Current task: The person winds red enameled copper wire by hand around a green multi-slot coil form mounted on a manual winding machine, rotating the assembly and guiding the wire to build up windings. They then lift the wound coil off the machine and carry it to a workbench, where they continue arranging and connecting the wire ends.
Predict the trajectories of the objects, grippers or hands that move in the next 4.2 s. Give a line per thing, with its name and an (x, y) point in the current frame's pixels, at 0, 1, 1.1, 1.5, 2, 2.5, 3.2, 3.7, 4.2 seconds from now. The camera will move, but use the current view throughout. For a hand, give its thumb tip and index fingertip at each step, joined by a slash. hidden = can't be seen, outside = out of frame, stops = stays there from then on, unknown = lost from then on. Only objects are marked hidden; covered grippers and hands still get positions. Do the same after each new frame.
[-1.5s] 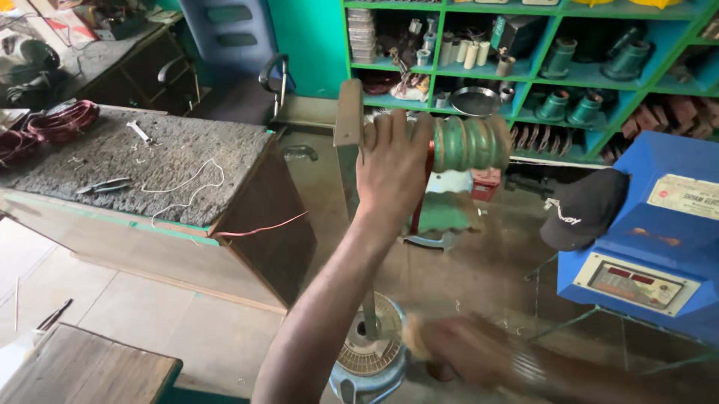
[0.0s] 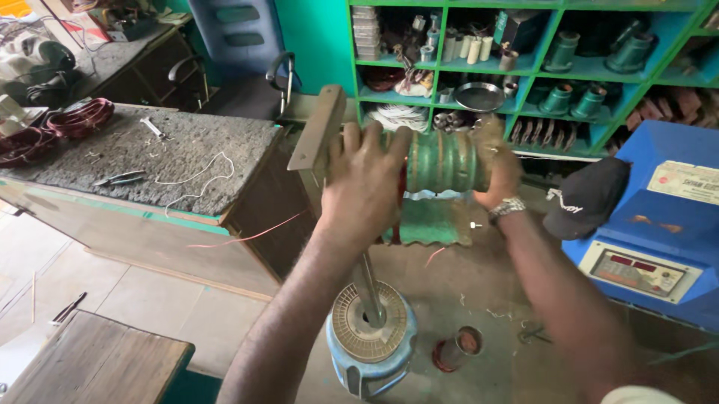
tan cloth rag: (486, 140) (525, 296) (546, 280) (431, 212) (427, 222) (434, 215) stops
red enameled copper wire: (399, 202) (402, 180) (403, 177) (409, 182) (406, 189) (387, 196) (383, 194) (374, 197) (382, 193)
left hand: (388, 181)/(402, 136) (407, 164)/(420, 122) (405, 165)/(418, 123) (419, 178)/(421, 126) (418, 186)/(415, 122) (406, 150)/(409, 134) (409, 144)/(380, 32) (397, 140)/(399, 57) (402, 124)/(401, 112)
right hand: (496, 125)/(478, 117) (520, 264)/(511, 254) (559, 256)/(544, 241) (437, 215)/(447, 185) (424, 223)/(427, 176) (431, 153)/(425, 148) outside outside outside

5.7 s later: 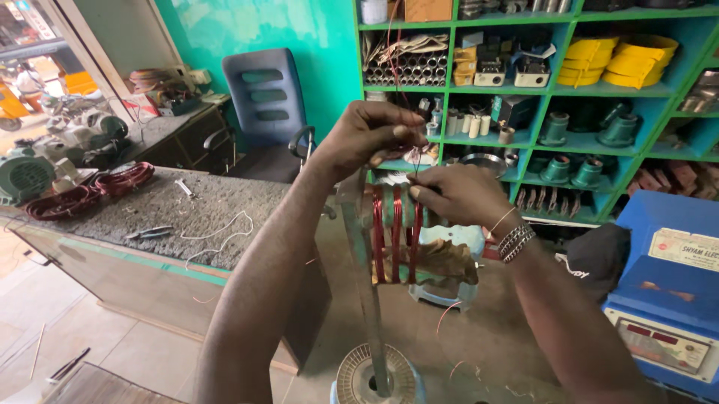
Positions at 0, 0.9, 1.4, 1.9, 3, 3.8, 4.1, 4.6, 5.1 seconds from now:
red enameled copper wire: (397, 233) (396, 236) (383, 238) (387, 231) (382, 239) stops
right hand: (414, 192)/(418, 189) (410, 196)/(411, 186) (400, 190)/(402, 188) (405, 184)/(409, 182) (401, 193)/(407, 188) (399, 188)/(406, 189) (396, 188)/(401, 186) (398, 189)/(407, 192) (397, 192)/(401, 190)

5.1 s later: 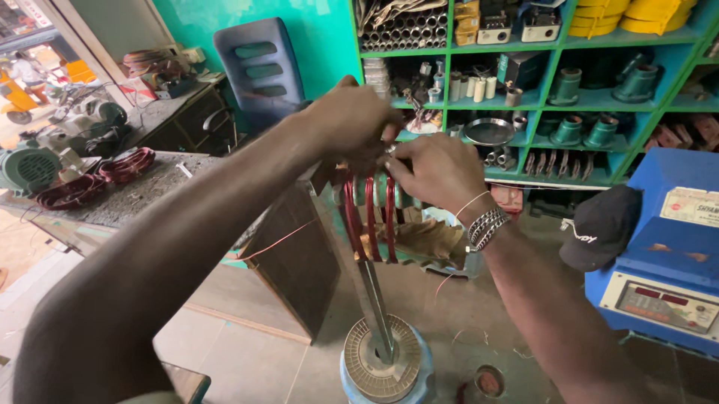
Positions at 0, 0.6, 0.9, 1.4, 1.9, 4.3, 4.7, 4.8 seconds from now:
tan cloth rag: (427, 240) (427, 240) (427, 240) (427, 240) (441, 244) hidden hidden hidden
red enameled copper wire: (371, 217) (371, 214) (368, 218) (371, 217) (382, 212) hidden (358, 243) (362, 246)
left hand: (380, 156)/(392, 134) (384, 147)/(385, 142) (371, 155)/(375, 151) (375, 160)/(387, 153) (388, 157)/(400, 149) unknown
right hand: (389, 164)/(394, 163) (390, 163)/(396, 160) (388, 170)/(387, 162) (466, 183)/(458, 188) (451, 259)/(445, 234) unknown

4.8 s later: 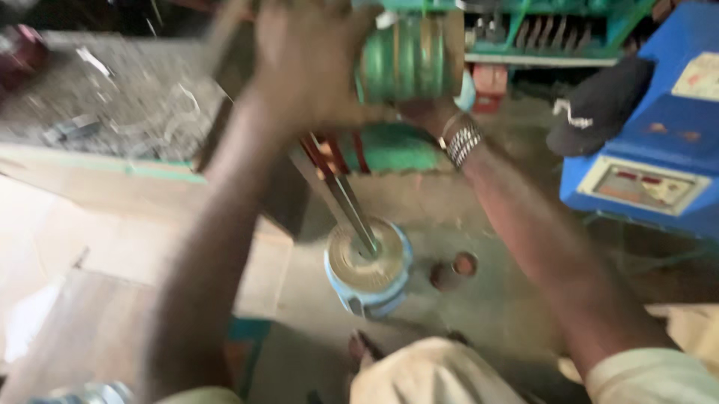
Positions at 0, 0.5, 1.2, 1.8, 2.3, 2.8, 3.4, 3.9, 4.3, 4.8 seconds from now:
tan cloth rag: hidden (408, 195) hidden hidden outside (463, 54) (463, 39) (454, 234) (405, 228) hidden
red enameled copper wire: (337, 148) (372, 145) (393, 151) (399, 157) (431, 133) (407, 129) (415, 128) (405, 91) (404, 98) (417, 112)
left hand: (386, 114)/(371, 24) (386, 94)/(392, 19) (403, 97)/(416, 23) (419, 118)/(414, 40) (412, 118)/(424, 45) (411, 71)/(423, 19) (418, 84)/(431, 25) (393, 60)/(401, 8) (387, 76)/(392, 10) (395, 92)/(402, 31)
right hand: (386, 79)/(370, 43) (416, 199)/(402, 188) (417, 153)/(407, 143) (414, 123)/(415, 112) (440, 19)/outside (503, 73)/(491, 64) (496, 48)/(486, 38) (489, 179)/(476, 171) (428, 239)/(422, 233) (427, 171)/(422, 165)

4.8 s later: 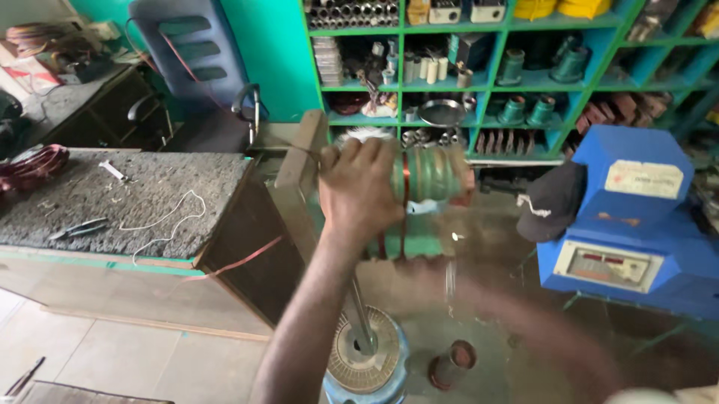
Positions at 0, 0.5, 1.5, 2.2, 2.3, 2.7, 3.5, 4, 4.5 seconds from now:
tan cloth rag: hidden hidden (475, 215) (436, 80) (435, 95) (430, 160) (423, 119) (420, 97) (451, 158)
red enameled copper wire: (403, 208) (426, 220) (417, 190) (427, 208) (427, 217) (399, 197) (417, 211) (419, 209) (417, 195)
left hand: (386, 193)/(390, 149) (416, 220)/(414, 165) (402, 175)/(410, 133) (413, 195)/(418, 136) (422, 211)/(423, 158) (384, 191)/(388, 135) (404, 207)/(420, 157) (414, 204)/(410, 149) (399, 189)/(406, 142)
right hand: (417, 259)/(412, 253) (426, 199)/(421, 192) (501, 203)/(488, 192) (451, 131)/(445, 121) (430, 188)/(424, 180) (461, 179)/(450, 168) (423, 231)/(418, 223) (436, 137)/(430, 126) (476, 180)/(478, 167)

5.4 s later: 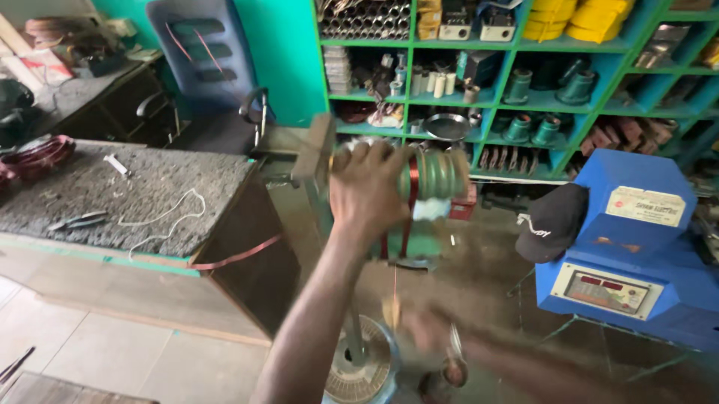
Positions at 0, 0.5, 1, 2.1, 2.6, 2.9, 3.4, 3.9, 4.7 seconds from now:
tan cloth rag: (392, 311) (405, 231) (420, 145) (444, 85) (461, 295) (464, 250) (469, 174) (473, 98) hidden
red enameled copper wire: (410, 208) (417, 227) (415, 227) (420, 226) (403, 201) (414, 225) (428, 233) (427, 215) (421, 228)
left hand: (396, 197)/(409, 153) (399, 215)/(417, 167) (397, 222)/(409, 169) (403, 219)/(416, 162) (389, 185)/(402, 146) (399, 215)/(421, 168) (413, 222)/(432, 175) (415, 204)/(432, 160) (403, 220)/(421, 171)
right hand: (418, 327)/(418, 318) (418, 233)/(419, 226) (421, 180)/(424, 172) (458, 148)/(464, 141) (481, 266)/(488, 256) (414, 252)/(420, 250) (439, 148)/(428, 139) (495, 152)/(471, 138) (418, 208)/(418, 204)

